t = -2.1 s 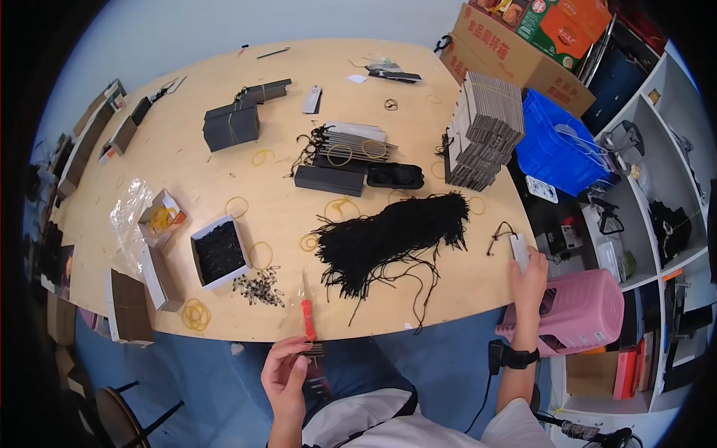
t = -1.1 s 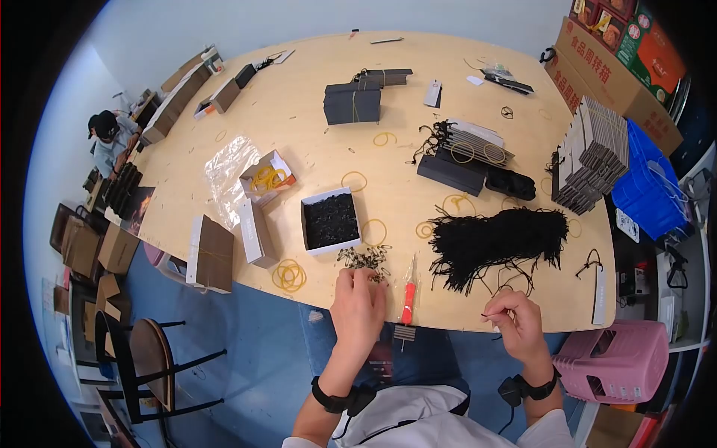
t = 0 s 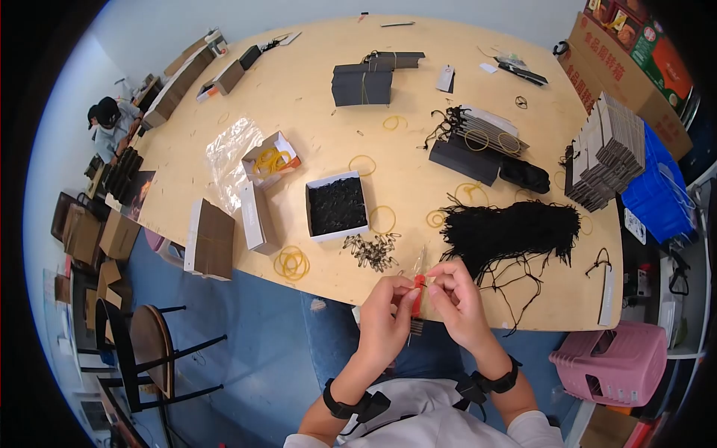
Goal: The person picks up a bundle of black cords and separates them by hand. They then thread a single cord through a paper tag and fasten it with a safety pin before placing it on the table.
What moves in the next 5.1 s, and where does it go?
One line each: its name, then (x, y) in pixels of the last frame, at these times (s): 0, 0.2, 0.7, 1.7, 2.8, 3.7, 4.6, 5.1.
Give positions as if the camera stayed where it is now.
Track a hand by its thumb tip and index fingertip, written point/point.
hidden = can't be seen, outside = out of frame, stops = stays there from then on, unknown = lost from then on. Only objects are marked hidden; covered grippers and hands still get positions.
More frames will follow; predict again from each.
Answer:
black cord: (430, 279) (429, 280) (430, 283) (439, 261) (462, 318) (465, 317) (462, 320) (463, 324)
small safety pin: (418, 287) (418, 288) (423, 289) (381, 264) hidden hidden hidden hidden
left hand: (413, 290)/(408, 284) (416, 293)/(409, 285) (420, 296)/(411, 289) (372, 264)/(372, 267) (457, 325)/(457, 319) (459, 329)/(459, 321) (461, 333)/(461, 326) (459, 334)/(464, 327)
right hand: (431, 287)/(431, 274) (431, 289)/(431, 276) (432, 290)/(433, 279) (574, 253)/(565, 248) (473, 335)/(478, 334) (480, 327)/(485, 315) (474, 324)/(477, 317) (473, 325)/(468, 318)

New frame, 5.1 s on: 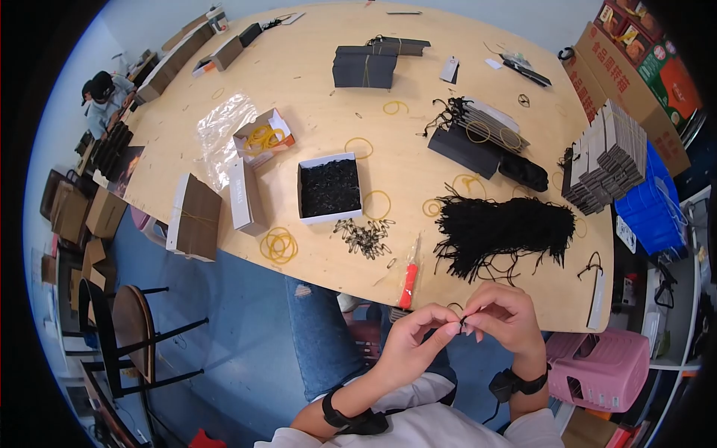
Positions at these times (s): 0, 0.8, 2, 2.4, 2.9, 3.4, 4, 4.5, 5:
black cord: (460, 318) (461, 321) (463, 352) (463, 354) (462, 352) (463, 362) (461, 363) (446, 340) (449, 337)
left hand: (454, 328)/(458, 322) (452, 329)/(459, 323) (454, 355)/(460, 357) (456, 355)/(462, 357) (455, 354)/(458, 357) (457, 365)/(465, 364) (456, 367)/(461, 370) (431, 345)/(429, 343) (444, 346)/(446, 334)
right hand: (469, 320)/(464, 312) (468, 318)/(461, 314) (469, 349)/(471, 339) (468, 347)/(472, 340) (471, 341)/(473, 340) (468, 362)/(463, 349) (464, 361)/(465, 353) (472, 342)/(470, 334) (466, 344)/(462, 336)

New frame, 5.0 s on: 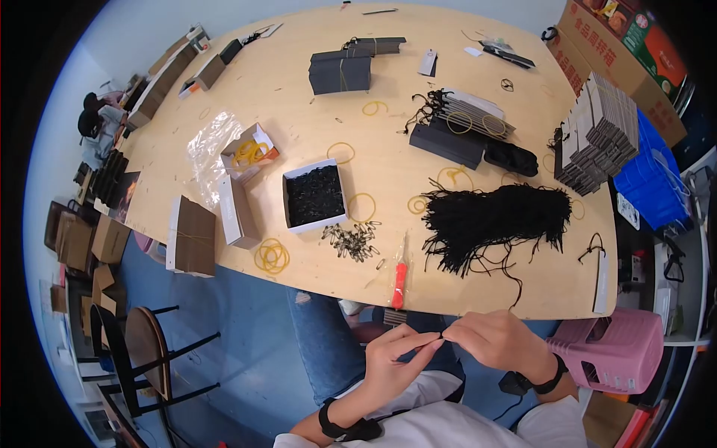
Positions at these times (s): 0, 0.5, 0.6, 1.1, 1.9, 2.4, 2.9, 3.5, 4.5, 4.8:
black cord: (441, 335) (438, 336) (436, 333) (432, 327) (426, 331) (424, 329) (427, 326) (437, 340) stops
left hand: (438, 344)/(438, 332) (430, 338)/(431, 332) (429, 338)/(433, 335) (425, 330)/(423, 323) (420, 335)/(425, 328) (417, 332)/(423, 326) (421, 326)/(424, 323) (426, 344)/(429, 338) stops
right hand: (459, 341)/(453, 333) (446, 338)/(447, 331) (446, 332)/(446, 327) (438, 329)/(439, 320) (438, 333)/(438, 330) (437, 332)/(432, 321) (438, 331)/(436, 317) (451, 340)/(453, 337) (445, 340)/(439, 330) (446, 340)/(443, 330)

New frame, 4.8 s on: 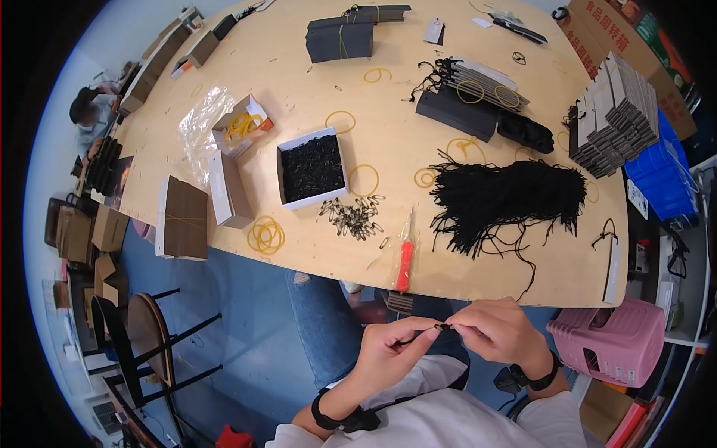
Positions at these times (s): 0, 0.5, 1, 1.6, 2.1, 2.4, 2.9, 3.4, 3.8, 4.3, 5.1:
black cord: (441, 327) (445, 325) (441, 334) (432, 329) (441, 325) (435, 319) (428, 324) (409, 340) (399, 354) (425, 361) (410, 347)
black and white paper tag: hidden hidden hidden hidden hidden hidden hidden (397, 323) (397, 323) (416, 334) (435, 363)
left hand: (433, 332)/(437, 321) (435, 333)/(439, 323) (432, 333)/(423, 318) (395, 339)/(400, 334) (391, 329)/(389, 320) (389, 318)/(388, 309) (391, 322)/(391, 318) (386, 331)/(387, 329) (387, 345)/(389, 345) (411, 367)/(416, 363) (390, 344)/(392, 335)
right hand: (456, 330)/(454, 319) (455, 328)/(453, 319) (451, 335)/(458, 329) (468, 327)/(469, 321) (481, 323)/(485, 319) (471, 319)/(478, 318) (453, 322)/(459, 320) (430, 338)/(428, 334) (404, 357)/(409, 345) (422, 354)/(425, 342) (420, 387)/(415, 352)

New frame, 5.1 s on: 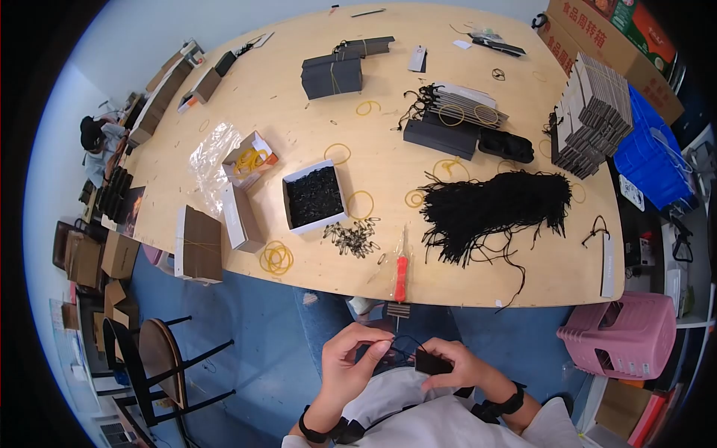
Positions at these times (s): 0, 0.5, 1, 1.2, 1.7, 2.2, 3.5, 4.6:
black cord: (404, 344) (418, 350) (407, 346) (402, 343) (420, 328) (460, 308) (591, 227) (591, 227)
black and white paper tag: (432, 363) (441, 369) (449, 365) (449, 357) (489, 339) (521, 322) (604, 265) (604, 265)
black cord: (521, 269) (521, 269) (521, 269) (521, 269) (521, 269) (521, 269) (508, 307) (424, 274)
left hand: (389, 346)/(389, 337) (402, 347)/(403, 343) (388, 333)/(389, 335) (363, 327)/(366, 329) (358, 314)/(362, 321) (390, 322)/(390, 323) (379, 321)/(381, 316) (398, 282)/(395, 279)
right hand: (421, 388)/(415, 356) (430, 393)/(407, 357) (434, 378)/(424, 360) (435, 373)/(431, 339) (494, 359)/(504, 329) (525, 339)/(531, 322) (506, 312)/(511, 304) (424, 277)/(425, 276)

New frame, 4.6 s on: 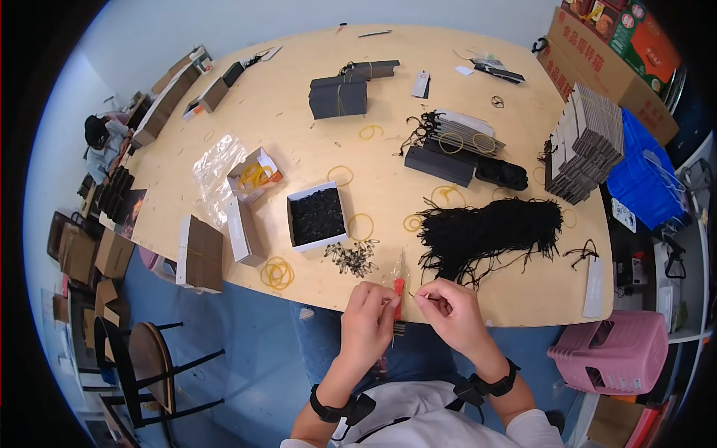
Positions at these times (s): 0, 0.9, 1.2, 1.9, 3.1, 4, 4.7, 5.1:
black cord: (419, 295) (415, 299) (415, 300) (413, 303) (435, 279) (419, 322) (428, 328) (429, 332)
small safety pin: (399, 297) (400, 301) (401, 301) (407, 305) (358, 277) hidden hidden hidden
left hand: (395, 301)/(392, 298) (397, 307)/(394, 302) (400, 308)/(396, 303) (402, 314)/(403, 307) (355, 278)/(354, 280) (411, 329)/(415, 324) (416, 335)/(420, 329) (423, 341)/(427, 335)
right hand: (420, 297)/(421, 296) (417, 303)/(419, 303) (418, 302)/(420, 304) (417, 303)/(418, 302) (518, 267)/(517, 262) (434, 334)/(437, 332) (433, 340)/(436, 335) (430, 339)/(434, 333)

